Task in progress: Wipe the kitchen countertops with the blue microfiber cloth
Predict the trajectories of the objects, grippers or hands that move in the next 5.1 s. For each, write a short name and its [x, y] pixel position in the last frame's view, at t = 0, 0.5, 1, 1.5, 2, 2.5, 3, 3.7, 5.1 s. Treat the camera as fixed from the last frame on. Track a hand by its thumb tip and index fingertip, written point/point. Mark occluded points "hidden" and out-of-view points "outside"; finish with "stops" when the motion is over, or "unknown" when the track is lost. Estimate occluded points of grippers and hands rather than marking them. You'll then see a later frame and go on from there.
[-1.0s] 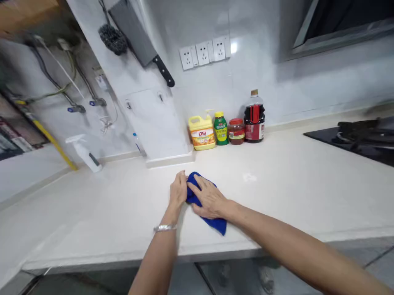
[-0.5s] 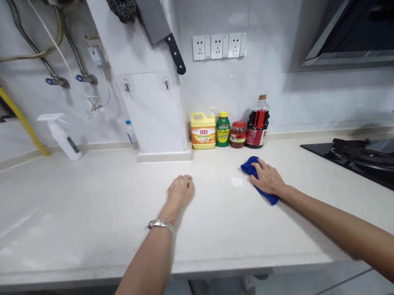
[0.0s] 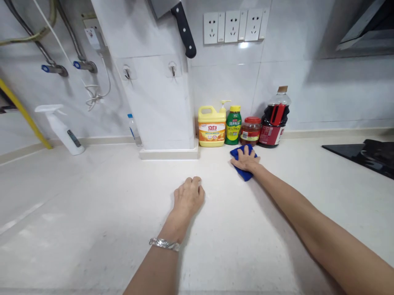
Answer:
blue microfiber cloth: [244, 162] [213, 170] [216, 204] [221, 219] [158, 247] [123, 205] [163, 177] [221, 194] [145, 252]
left hand: [198, 188]/[200, 181] [194, 180]/[197, 171] [194, 183]/[197, 178] [235, 216]/[226, 191] [167, 234]/[170, 212] [134, 198]/[127, 189] [176, 168]/[162, 166] [231, 191]/[224, 176] [159, 236]/[164, 215]
right hand: [231, 159]/[238, 151] [201, 172]/[202, 159] [234, 178]/[223, 174] [252, 180]/[244, 183] [250, 185]/[241, 185] [246, 188]/[239, 185] [243, 187]/[234, 182] [241, 182]/[235, 182] [245, 182]/[236, 183]

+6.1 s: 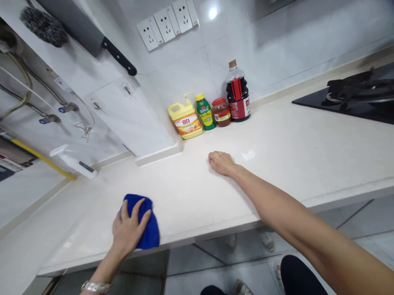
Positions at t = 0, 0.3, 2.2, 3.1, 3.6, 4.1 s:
blue microfiber cloth: [141, 221] [176, 201] hidden hidden [154, 226] [171, 218]
left hand: [143, 210]/[139, 200] [182, 192]/[178, 180] unknown

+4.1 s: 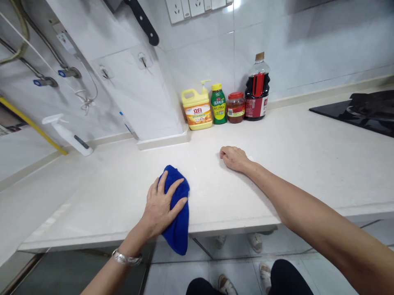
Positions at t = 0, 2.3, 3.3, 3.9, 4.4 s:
blue microfiber cloth: [174, 207] hidden [131, 213] [197, 197] [214, 181]
right hand: [225, 156]/[221, 158] [228, 156]/[221, 158] [224, 155]/[219, 157] [225, 155]/[220, 157] [216, 151]/[210, 149]

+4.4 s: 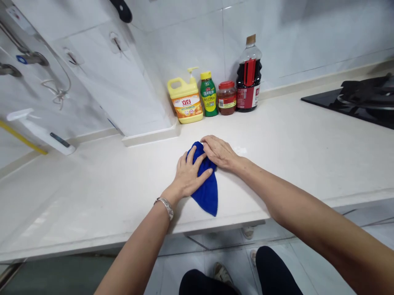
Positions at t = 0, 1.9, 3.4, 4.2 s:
blue microfiber cloth: [203, 177] [193, 167] [284, 148] [245, 192]
left hand: [207, 168]/[204, 153] [171, 152]/[176, 150] [179, 158]/[177, 151] [178, 155]/[178, 152]
right hand: [204, 146]/[199, 144] [178, 165]/[175, 155] [274, 139]/[273, 132] [229, 184]/[226, 167]

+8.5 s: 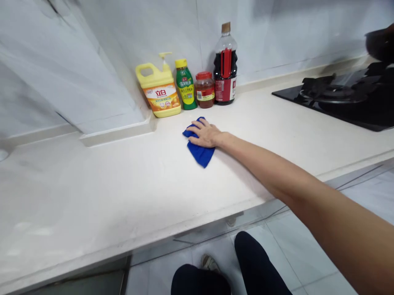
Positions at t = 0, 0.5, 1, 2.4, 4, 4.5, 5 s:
blue microfiber cloth: [200, 142] [268, 121] [303, 130] [198, 160] hidden hidden hidden
right hand: [189, 139]/[187, 131] [257, 116]/[258, 110] [292, 122]/[293, 115] [182, 160]/[175, 148] unknown

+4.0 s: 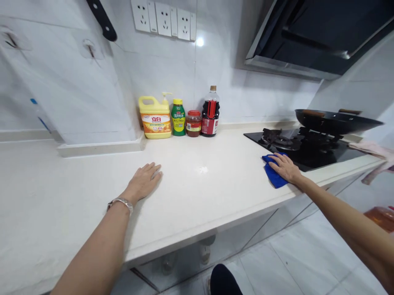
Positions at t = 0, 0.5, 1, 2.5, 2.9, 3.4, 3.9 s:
blue microfiber cloth: hidden hidden hidden [175, 156] [167, 184] [198, 211] [259, 195]
left hand: [160, 173]/[159, 167] [159, 174]/[159, 167] [161, 173]/[159, 167] [164, 169]/[156, 160] [156, 164]/[149, 155] [152, 164]/[156, 163] [152, 164]/[155, 170]

